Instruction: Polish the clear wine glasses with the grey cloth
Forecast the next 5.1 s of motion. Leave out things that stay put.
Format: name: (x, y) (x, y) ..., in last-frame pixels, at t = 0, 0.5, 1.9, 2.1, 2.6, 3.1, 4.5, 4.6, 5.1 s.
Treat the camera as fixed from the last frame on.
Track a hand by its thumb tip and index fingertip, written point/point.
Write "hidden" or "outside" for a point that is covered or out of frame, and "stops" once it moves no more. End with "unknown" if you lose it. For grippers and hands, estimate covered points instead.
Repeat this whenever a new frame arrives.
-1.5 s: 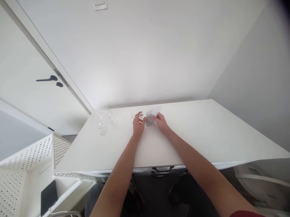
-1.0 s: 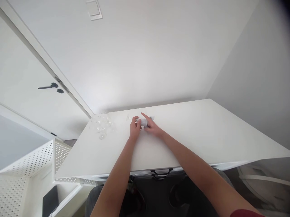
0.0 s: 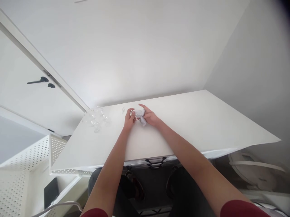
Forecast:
grey cloth: (140, 116) (139, 114) (144, 111) (148, 108) (150, 106) (148, 108) (148, 112) (147, 111) (141, 113)
clear wine glass: (135, 113) (135, 112) (141, 111) (142, 109) (145, 108) (143, 109) (144, 111) (143, 110) (141, 108)
left hand: (134, 111)/(135, 110) (135, 110)/(135, 108) (138, 112)/(138, 110) (135, 111)/(135, 110) (140, 114)/(140, 115) (139, 112)/(141, 115) (144, 117)/(143, 120) (143, 116)/(143, 119) (142, 114)/(142, 117)
right hand: (144, 118)/(139, 104) (139, 117)/(138, 103) (144, 112)/(143, 104) (146, 109)/(147, 103) (153, 106)/(154, 100) (146, 108)/(149, 102) (148, 105)/(148, 105) (149, 103)/(146, 105) (145, 107)/(139, 108)

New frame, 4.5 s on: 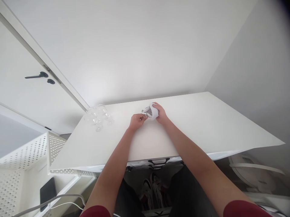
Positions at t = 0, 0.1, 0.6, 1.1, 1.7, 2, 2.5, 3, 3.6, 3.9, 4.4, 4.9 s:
grey cloth: (152, 112) (151, 110) (146, 112) (145, 117) (145, 119) (144, 119) (145, 116) (144, 117) (148, 113) (146, 112) (147, 114) (151, 113)
clear wine glass: (148, 111) (147, 110) (145, 107) (141, 110) (138, 111) (137, 111) (137, 111) (133, 109) (138, 109) stops
left hand: (147, 116)/(146, 119) (147, 116)/(146, 118) (146, 113)/(146, 117) (140, 110)/(140, 106) (137, 109)/(138, 106) (136, 108)/(137, 105) (138, 110)/(136, 104) (138, 110)/(131, 104) (143, 113)/(136, 106) (141, 112)/(134, 105) (142, 113)/(136, 105) (139, 110)/(133, 104)
right hand: (153, 104)/(152, 105) (154, 103)/(150, 104) (150, 106)/(144, 107) (143, 111)/(143, 113) (141, 115)/(141, 115) (141, 112)/(142, 114) (143, 111)/(146, 113) (144, 111)/(145, 111) (148, 107)/(149, 107) (148, 107)/(147, 108) (147, 111)/(148, 109) (150, 107)/(151, 107)

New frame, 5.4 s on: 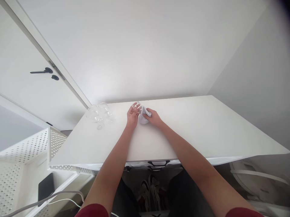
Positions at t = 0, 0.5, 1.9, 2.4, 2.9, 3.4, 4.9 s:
grey cloth: (144, 116) (145, 117) (160, 114) (169, 114) (169, 115) (164, 110) (154, 109)
clear wine glass: (137, 109) (136, 109) (169, 102) (183, 100) stops
clear wine glass: (108, 113) (108, 113) (108, 113) (108, 113) (108, 113) (108, 113) (139, 109)
left hand: (137, 108)/(137, 103) (137, 108)/(135, 103) (136, 107)/(138, 108) (137, 107)/(139, 110) (111, 110)/(119, 109) (102, 117)/(113, 112) (134, 106)/(138, 108)
right hand: (144, 115)/(144, 113) (148, 121)/(142, 114) (161, 114)/(163, 113) (171, 113)/(175, 111) (171, 110)/(173, 108) (167, 110)/(166, 110) (158, 103)/(159, 107)

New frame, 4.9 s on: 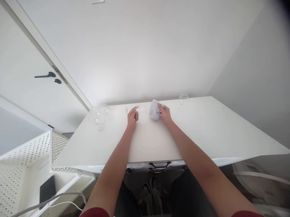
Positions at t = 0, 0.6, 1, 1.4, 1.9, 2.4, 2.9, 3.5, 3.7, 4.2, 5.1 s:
grey cloth: (155, 110) (159, 109) (162, 109) (150, 110) (145, 114) (144, 113) (147, 115) (149, 116) (149, 115) (150, 115) (156, 112)
clear wine glass: (139, 110) (141, 110) (141, 110) (141, 110) (141, 111) (141, 111) (144, 112) (146, 114) (145, 113) (146, 113) (151, 112)
left hand: (135, 107)/(138, 109) (137, 108)/(138, 114) (136, 108)/(138, 112) (137, 108)/(138, 113) (138, 108)/(142, 107) (138, 108)/(141, 107) (141, 110)/(143, 110) (144, 111)/(145, 110) (141, 109)/(143, 109) (140, 109)/(146, 111) (139, 109)/(146, 115)

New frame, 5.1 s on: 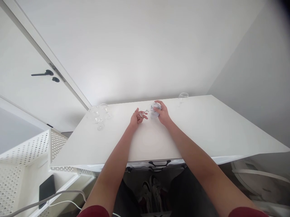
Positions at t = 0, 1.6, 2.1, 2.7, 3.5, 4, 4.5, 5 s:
grey cloth: (155, 110) (151, 110) (152, 110) (152, 110) (154, 113) (150, 113) (150, 114) (150, 118)
left hand: (139, 108)/(145, 114) (148, 114)/(147, 120) (150, 116)/(148, 121) (146, 120)/(148, 121) (151, 118)/(151, 123) (150, 114)/(147, 117) (149, 117)/(147, 118) (144, 109)/(146, 109)
right hand: (154, 108)/(156, 103) (156, 107)/(151, 105) (159, 107)/(152, 107) (156, 104)/(156, 101) (156, 108)/(152, 107) (153, 108)/(149, 110) (152, 107)/(151, 108) (146, 113)/(145, 116)

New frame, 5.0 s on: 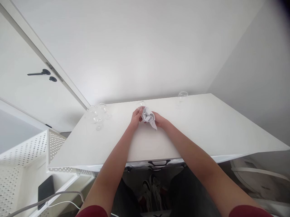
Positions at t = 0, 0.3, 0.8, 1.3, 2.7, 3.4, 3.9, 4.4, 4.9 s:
grey cloth: (149, 118) (148, 118) (147, 118) (149, 119) (151, 116) (151, 114) (151, 114) (149, 111) (149, 113)
clear wine glass: (144, 108) (143, 109) (140, 109) (141, 109) (141, 108) (142, 109) (142, 109) (135, 105) (136, 106)
left hand: (143, 108)/(145, 108) (142, 108)/(143, 106) (139, 107)/(143, 106) (138, 107)/(143, 106) (145, 111)/(141, 103) (147, 112)/(142, 104) (144, 111)/(141, 103) (131, 105)/(135, 101) (134, 106)/(135, 101)
right hand: (144, 112)/(144, 115) (144, 114)/(143, 116) (146, 111)/(143, 118) (144, 113)/(143, 118) (149, 109)/(150, 109) (150, 107)/(150, 108) (150, 107)/(149, 107) (145, 112)/(145, 106) (147, 108)/(145, 105)

